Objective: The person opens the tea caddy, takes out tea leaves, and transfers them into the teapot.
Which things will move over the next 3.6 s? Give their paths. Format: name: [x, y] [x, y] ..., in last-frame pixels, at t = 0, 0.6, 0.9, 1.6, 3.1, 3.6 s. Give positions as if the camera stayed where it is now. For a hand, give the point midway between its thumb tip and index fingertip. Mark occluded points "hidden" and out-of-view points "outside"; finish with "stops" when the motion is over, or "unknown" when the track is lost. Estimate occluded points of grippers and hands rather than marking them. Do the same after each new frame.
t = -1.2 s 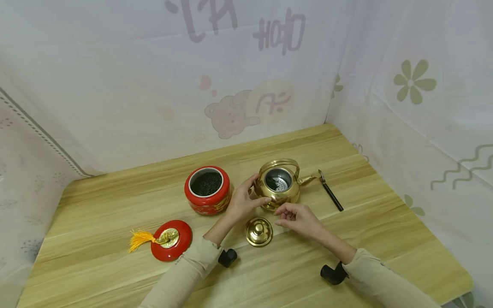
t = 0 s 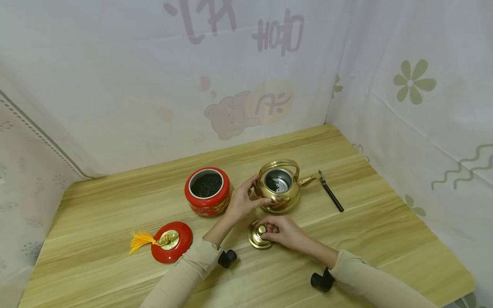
gold teapot lid: [260, 234] [278, 207] [280, 187] [278, 180] stops
left hand: [258, 187] [257, 188] [258, 187] [258, 187] [258, 188] [249, 201]
right hand: [254, 234] [275, 206] [278, 186] [274, 177] [276, 178] [267, 182]

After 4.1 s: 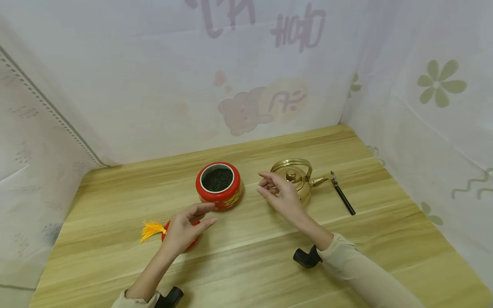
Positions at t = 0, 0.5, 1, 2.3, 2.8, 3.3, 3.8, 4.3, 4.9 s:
red tea caddy lid with yellow tassel: [181, 234] [181, 234] [182, 233] [183, 233] [181, 227] [184, 194] [206, 179] [215, 176] [218, 177]

